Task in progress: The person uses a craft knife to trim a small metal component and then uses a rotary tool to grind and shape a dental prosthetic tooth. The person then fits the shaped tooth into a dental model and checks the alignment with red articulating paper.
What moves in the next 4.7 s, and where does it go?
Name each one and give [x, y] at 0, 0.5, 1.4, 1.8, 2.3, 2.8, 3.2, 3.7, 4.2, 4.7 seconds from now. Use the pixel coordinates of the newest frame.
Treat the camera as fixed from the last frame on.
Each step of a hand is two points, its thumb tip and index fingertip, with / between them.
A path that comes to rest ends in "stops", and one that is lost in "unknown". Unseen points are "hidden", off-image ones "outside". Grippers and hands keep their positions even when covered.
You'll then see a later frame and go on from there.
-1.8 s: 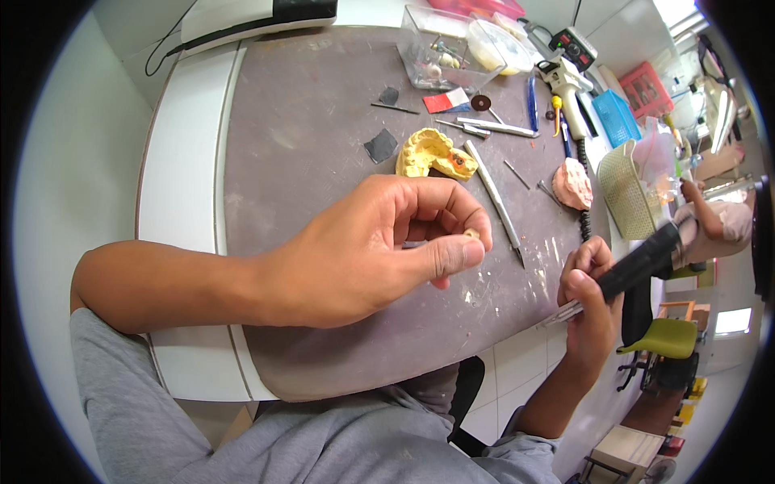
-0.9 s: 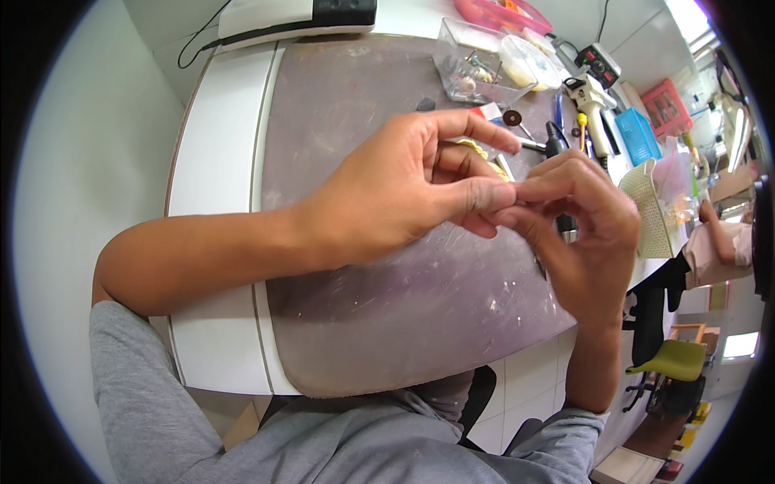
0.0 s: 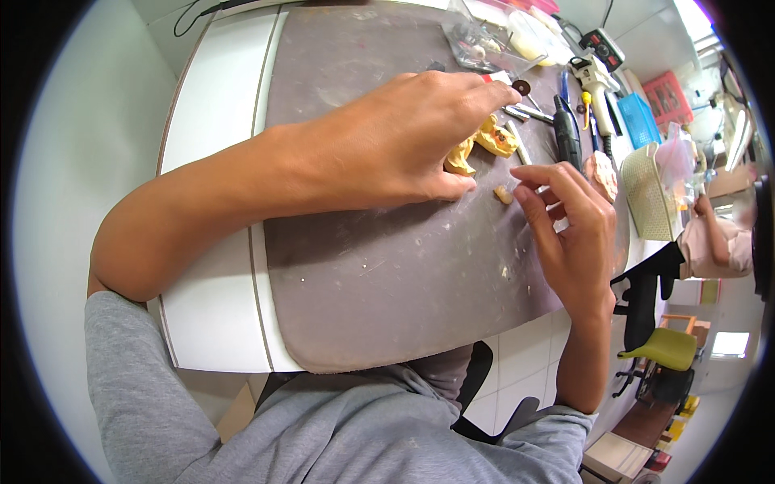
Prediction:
small prosthetic tooth: [503, 194] [514, 217] [523, 177] [521, 181] [518, 190] [508, 180] hidden hidden hidden hidden
yellow dental model: [481, 143] [485, 211] [493, 206] [497, 209] [498, 211] [492, 208] [516, 169] [531, 201] [539, 198] [532, 172]
pink dental model: [602, 174] [602, 174] [602, 174] [602, 174] [602, 174] [602, 174] [602, 174] [600, 174] [599, 174] [620, 181]
left hand: [473, 168]/[509, 89] [468, 239]/[535, 134] [485, 237]/[531, 112] [501, 224]/[502, 135] [495, 243]/[537, 115] [509, 226]/[506, 117] [536, 201]/[514, 82] [522, 198]/[532, 166] [531, 187]/[547, 160] [531, 176]/[537, 134]
right hand: [523, 192]/[524, 180] [523, 226]/[526, 214] [530, 181]/[528, 162] [527, 185]/[528, 169] [524, 181]/[529, 169] [518, 179]/[525, 160] [545, 165]/[540, 137] [590, 170]/[601, 136] [595, 177]/[609, 164] [621, 199]/[643, 160]

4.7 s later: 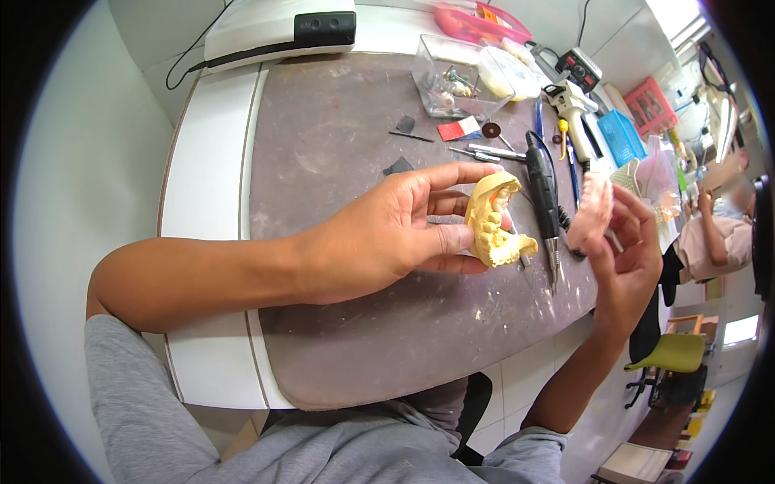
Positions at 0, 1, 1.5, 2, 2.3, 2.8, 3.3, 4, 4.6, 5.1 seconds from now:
yellow dental model: [495, 221] [509, 234] [507, 248] [483, 249] [477, 262] [415, 263] hidden hidden [433, 330] [433, 330]
pink dental model: [591, 213] [545, 248] [544, 259] [517, 246] [515, 251] [427, 200] [419, 267] [420, 274] [418, 282] [402, 283]
red and blue articulating paper: [459, 128] [459, 128] [459, 128] [459, 128] [459, 128] [459, 128] [459, 128] [448, 126] [487, 311] [445, 325]
left hand: [489, 229]/[502, 180] [494, 275]/[514, 188] [493, 299]/[508, 203] [479, 296]/[478, 218] [484, 315]/[472, 221] [472, 150]/[473, 160] [429, 310]/[467, 231] [432, 308]/[473, 238] [435, 307]/[471, 241] [404, 330]/[461, 251]
right hand: [591, 233]/[615, 187] [529, 301]/[576, 217] [530, 316]/[564, 225] [472, 311]/[533, 236] [451, 298]/[538, 233] [453, 258]/[458, 201] [452, 298]/[446, 284] [479, 127]/[474, 130] [508, 305]/[492, 303] [471, 318]/[456, 313]

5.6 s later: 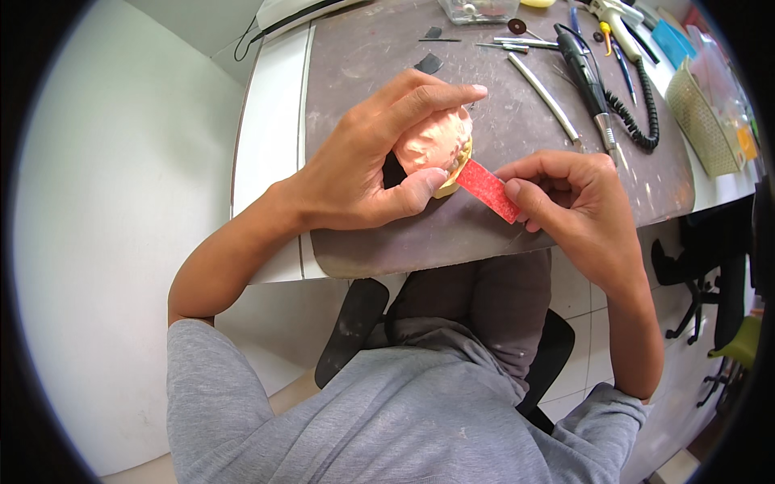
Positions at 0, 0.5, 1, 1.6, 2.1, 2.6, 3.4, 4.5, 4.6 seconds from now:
yellow dental model: [455, 172] [455, 172] [455, 172] [455, 172] [448, 180] [445, 144] [434, 67] [470, 120] [473, 121]
pink dental model: [432, 140] [434, 137] [440, 139] [439, 142] [428, 135] [437, 140] [431, 118] [454, 164] [455, 166]
red and blue articulating paper: [488, 190] [473, 187] [473, 189] [479, 186] [477, 184] [482, 204] [505, 101] [543, 169] [543, 170]
left hand: [433, 180]/[475, 93] [438, 173]/[473, 92] [436, 179]/[478, 94] [434, 182]/[482, 97] [419, 119]/[433, 83] [431, 142]/[444, 95] [415, 144]/[418, 25] [451, 173]/[463, 67] [451, 173]/[465, 68]
right hand: [516, 184]/[501, 184] [497, 179]/[485, 169] [495, 177]/[488, 148] [494, 156]/[494, 144] [449, 127]/[488, 136] [432, 154]/[487, 144] [477, 177]/outside [466, 206]/[494, 61] [466, 206]/[495, 62]

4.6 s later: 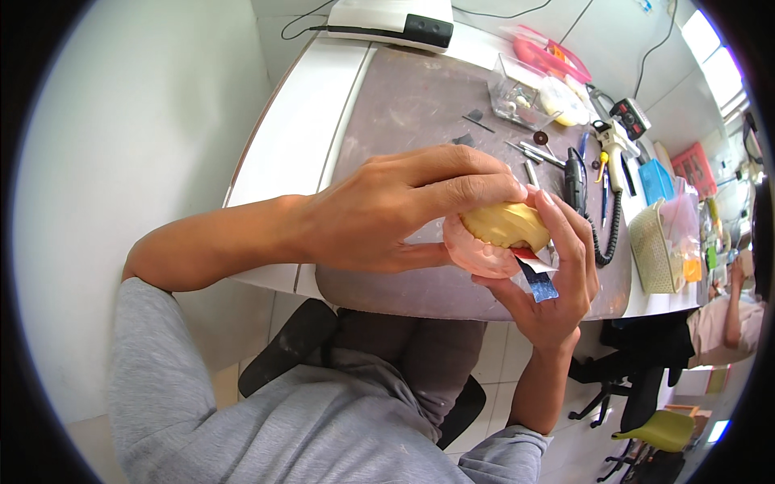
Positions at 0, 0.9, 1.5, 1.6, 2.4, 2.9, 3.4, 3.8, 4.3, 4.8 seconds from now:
yellow dental model: [506, 225] [498, 217] [507, 212] [507, 211] [488, 193] [452, 155] [451, 182] [449, 170] [459, 199] [438, 198]
pink dental model: [477, 249] [478, 245] [490, 250] [489, 249] [481, 227] [473, 184] [494, 192] [516, 217] stops
red and blue articulating paper: [535, 272] [536, 254] [540, 246] [539, 241] [530, 204] [490, 133] [474, 136] [491, 124] [537, 170] [528, 169]
left hand: [464, 249]/[522, 190] [459, 253]/[508, 182] [457, 253]/[506, 175] [462, 263]/[507, 177] [480, 267]/[495, 184] [485, 195]/[473, 163] [461, 150]/[466, 152] [431, 138]/[477, 124] [454, 167]/[478, 158] [429, 176]/[439, 172]
right hand: [465, 277]/[540, 193] [468, 268]/[525, 192] [514, 285]/[542, 198] [521, 282]/[539, 199] [494, 254]/[530, 184] [451, 228]/[516, 161] [480, 222]/[528, 168] [510, 241]/[555, 186] [556, 153]/[569, 126] [575, 217]/[595, 239]

